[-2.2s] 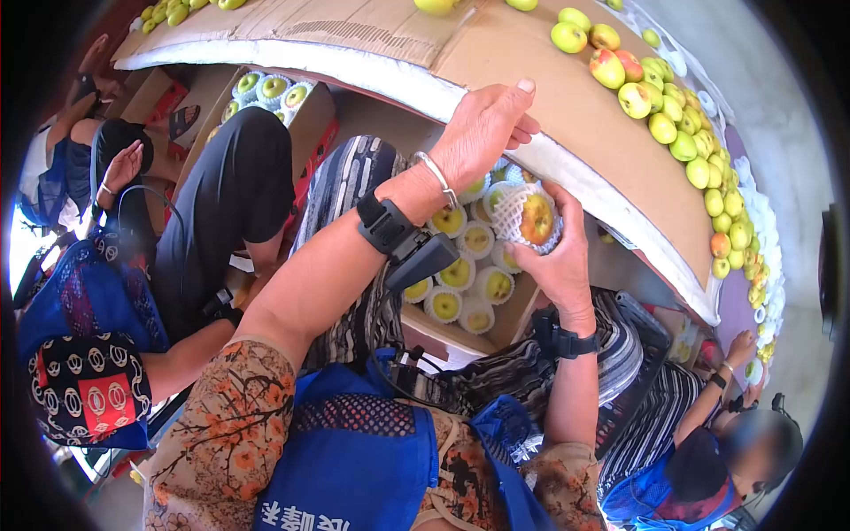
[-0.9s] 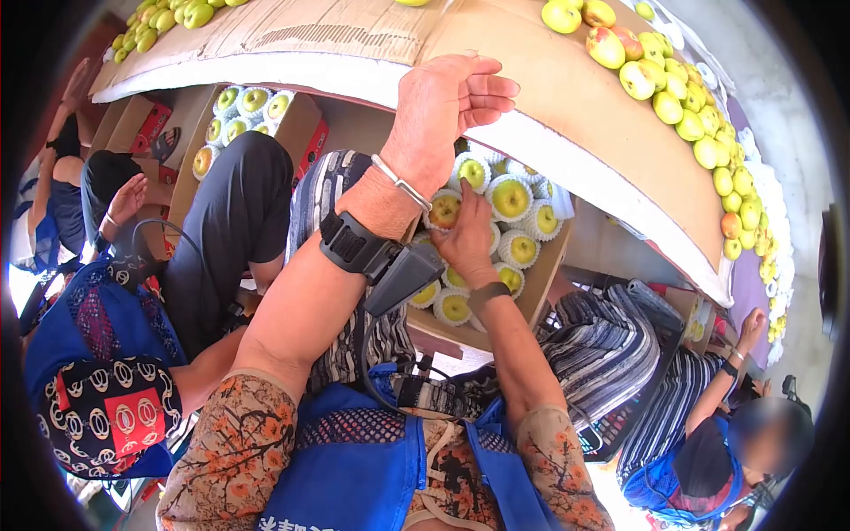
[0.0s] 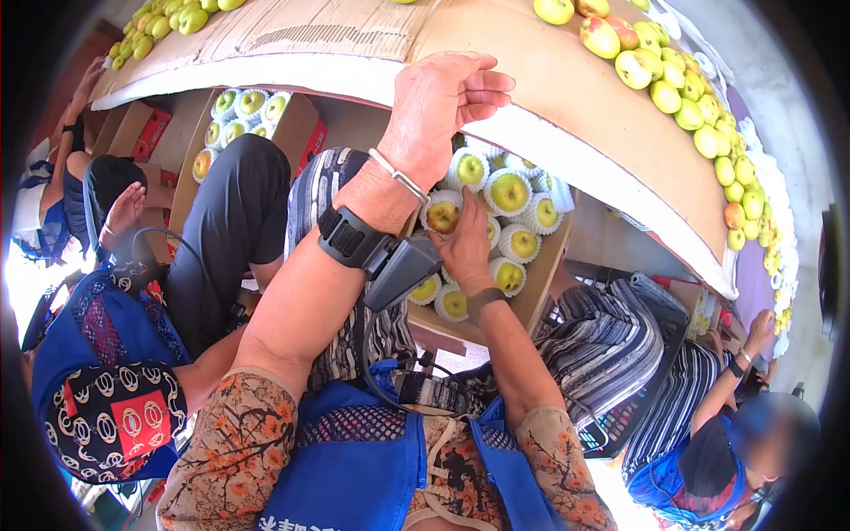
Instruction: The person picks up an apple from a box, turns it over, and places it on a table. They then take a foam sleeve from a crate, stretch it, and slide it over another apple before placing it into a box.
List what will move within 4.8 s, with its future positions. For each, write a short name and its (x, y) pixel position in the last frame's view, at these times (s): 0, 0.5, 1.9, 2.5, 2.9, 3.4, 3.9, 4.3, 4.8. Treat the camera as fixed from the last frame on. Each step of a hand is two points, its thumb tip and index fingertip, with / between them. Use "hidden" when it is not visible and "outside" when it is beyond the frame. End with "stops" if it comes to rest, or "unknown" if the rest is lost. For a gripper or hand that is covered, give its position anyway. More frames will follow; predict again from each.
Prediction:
red-yellow apple in foam net: (442, 215) (447, 201) (446, 202) (448, 199) (449, 201) stops
left hand: (470, 53)/(494, 64) (477, 54)/(499, 64) (488, 70)/(508, 75) (487, 70)/(506, 75) (484, 70)/(502, 72) (482, 72)/(496, 73) (522, 95)/(528, 101) (524, 103)/(530, 105) (523, 115)/(533, 120)
right hand: (433, 234)/(469, 188) (431, 215)/(473, 186) (433, 220)/(468, 188) (433, 218)/(470, 186) (435, 228)/(482, 189) (612, 237)/(627, 222) (616, 346)/(617, 345) (579, 378)/(577, 382) (565, 386)/(565, 391)

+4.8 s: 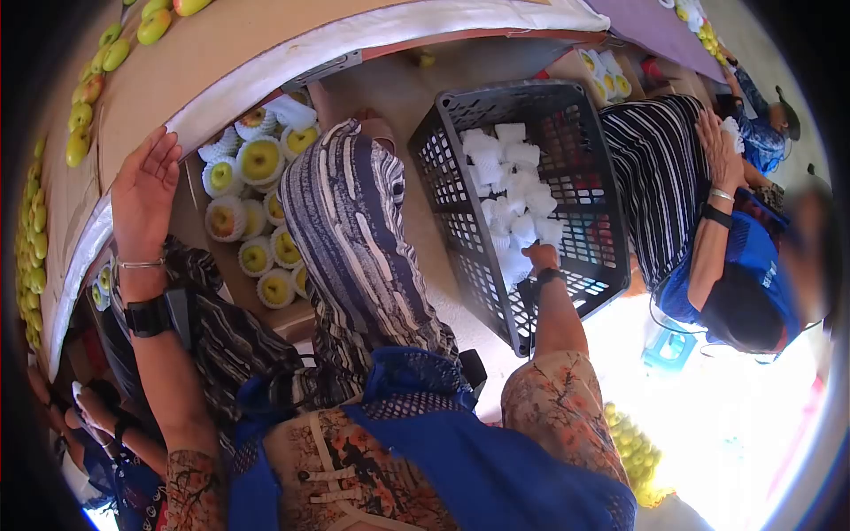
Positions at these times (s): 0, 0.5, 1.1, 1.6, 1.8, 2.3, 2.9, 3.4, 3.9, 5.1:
white foam net sleeve: hidden (507, 249) (526, 166) (260, 183) (234, 185) (207, 215) (246, 189) (206, 178) (223, 184) (206, 194)
left hand: (141, 148)/(162, 130) (153, 143)/(176, 127) (246, 177)/(268, 166) (233, 237)/(197, 198) (205, 220)/(178, 207) (190, 209)/(174, 219) (240, 242)/(215, 214) (180, 184)/(175, 171) (188, 185)/(209, 166) (162, 196)/(175, 151)
right hand: (525, 249)/(531, 252) (495, 250)/(499, 246) (542, 168)/(524, 171) (313, 176)/(309, 154) (288, 192)/(276, 165) (244, 245)/(245, 233) (301, 167)/(298, 145) (225, 289)/(229, 273) (236, 214)/(185, 121) (265, 213)/(285, 222)

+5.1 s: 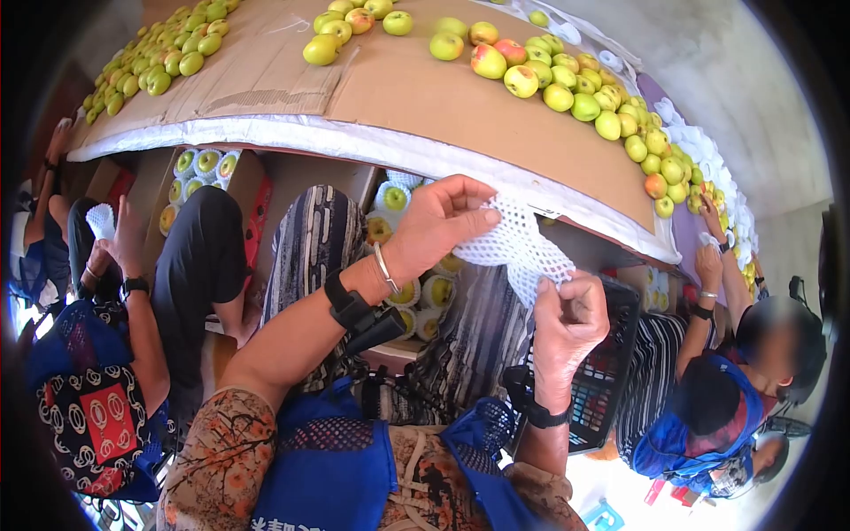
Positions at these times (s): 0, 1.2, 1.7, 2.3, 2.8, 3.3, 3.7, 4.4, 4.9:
white foam net sleeve: (518, 246) (461, 245) (438, 240) (426, 222) (405, 245) (451, 215) (381, 212) (386, 221) (389, 228)
left hand: (497, 220)/(495, 195) (466, 200)/(498, 192) (451, 179)/(465, 197) (466, 220)/(466, 208) (409, 157)/(440, 183) (432, 177)/(455, 213) (343, 122)/(376, 133) (376, 124)/(412, 159) (382, 133)/(407, 167)
right hand: (542, 282)/(559, 296) (450, 259)/(447, 235) (418, 266)/(412, 246) (381, 276)/(385, 272) (384, 252)/(392, 241) (392, 227)/(413, 197) (362, 220)/(381, 203) (370, 215)/(389, 177) (378, 224)/(388, 204)

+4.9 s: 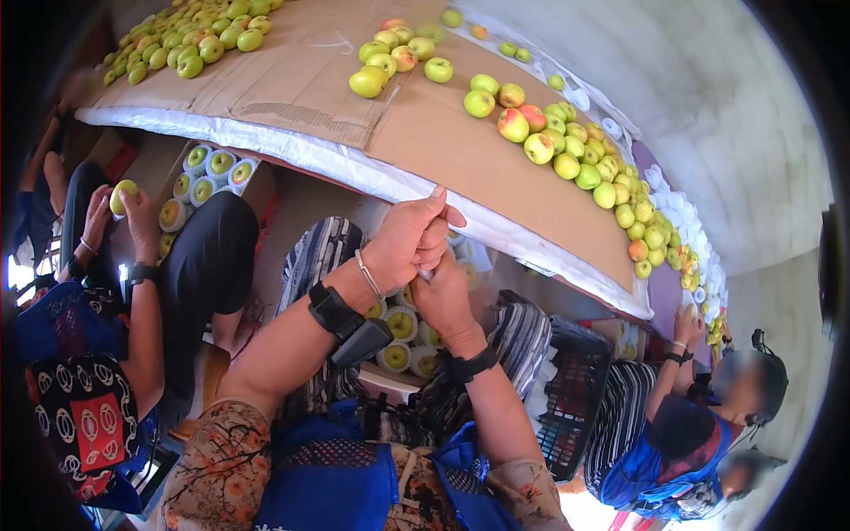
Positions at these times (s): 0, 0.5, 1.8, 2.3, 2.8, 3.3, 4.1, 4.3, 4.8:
white foam net sleeve: (425, 273) (433, 286) (471, 158) (466, 152) (468, 150) (459, 140) (447, 129) (448, 129) (465, 141)
yellow-green apple with dark spots: (538, 147) (538, 147) (538, 147) (538, 147) (538, 147) (538, 148) (532, 146) (528, 146) (521, 172)
left hand: (437, 189)/(455, 224) (450, 205)/(460, 241) (465, 103)/(479, 112) (472, 148)/(470, 143) (473, 149)/(471, 150) (462, 137)/(463, 136) (454, 127)/(450, 127) (452, 124)/(449, 125) (471, 138)/(466, 134)
right hand: (410, 267)/(420, 249) (419, 285)/(425, 275) (485, 184)/(480, 180) (477, 176)/(472, 180) (496, 156)/(483, 162) (540, 158)/(565, 144) (517, 154)/(547, 140) (531, 153)/(540, 134) (552, 181)/(522, 158)

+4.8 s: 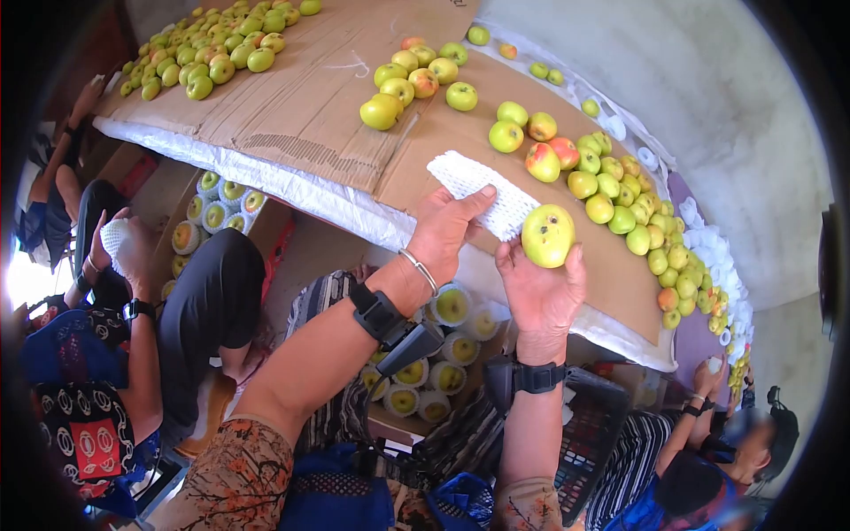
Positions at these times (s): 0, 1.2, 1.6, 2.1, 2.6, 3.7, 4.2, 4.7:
white foam net sleeve: (485, 194) (527, 217) (520, 225) (498, 202) (528, 228) (530, 238) (515, 237) (522, 247)
yellow-green apple with dark spots: (547, 235) (547, 258) (544, 256) (538, 256) (537, 254) (531, 256) (519, 254) (517, 250)
left hand: (492, 192)/(486, 184) (513, 248)/(517, 214) (507, 233)/(510, 214) (513, 236)/(509, 228) (506, 232)/(501, 226) (515, 249)/(505, 237) (523, 270)/(500, 222) (519, 252)/(508, 229)
right hand: (583, 250)/(550, 216) (566, 282)/(555, 232) (568, 276)/(547, 233) (566, 277)/(550, 230) (520, 264)/(552, 246) (509, 268)/(578, 229) (512, 272)/(565, 222) (501, 274)/(560, 236)

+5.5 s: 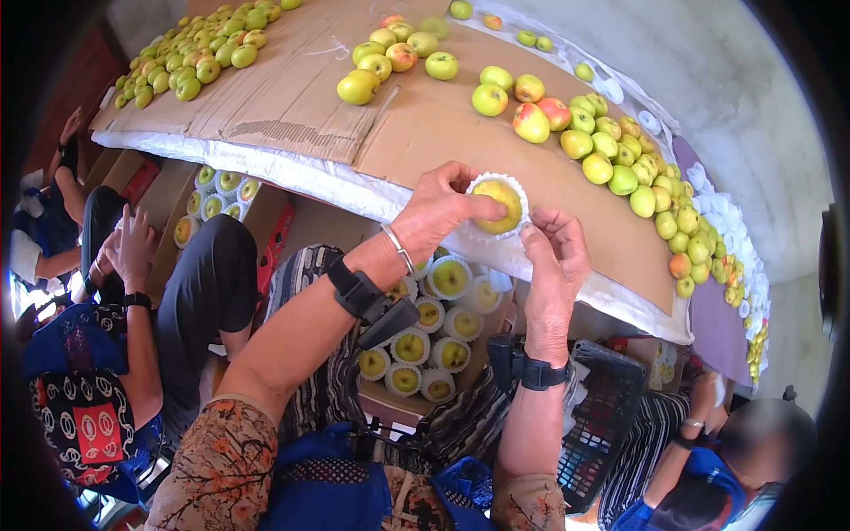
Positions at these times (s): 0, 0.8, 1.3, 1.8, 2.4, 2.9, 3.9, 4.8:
white foam net sleeve: (499, 208) (507, 209) (502, 202) (485, 217) (469, 213) (464, 207) (467, 206) (473, 210)
yellow-green apple with dark spots: (495, 207) (501, 204) (488, 202) (474, 205) (458, 200) (450, 192) (448, 190) (454, 195)
left hand: (498, 208)/(488, 187) (497, 191)/(480, 193) (517, 221)/(506, 193) (495, 183)/(488, 188) (456, 151)/(459, 159) (445, 146)/(449, 155) (440, 145)/(443, 152) (451, 152)/(455, 158)
right hand: (524, 230)/(539, 211) (487, 238)/(525, 190) (475, 237)/(505, 199) (459, 233)/(490, 200) (484, 231)/(493, 213) (479, 244)/(492, 214) (493, 240)/(492, 244) (491, 240)/(508, 219)

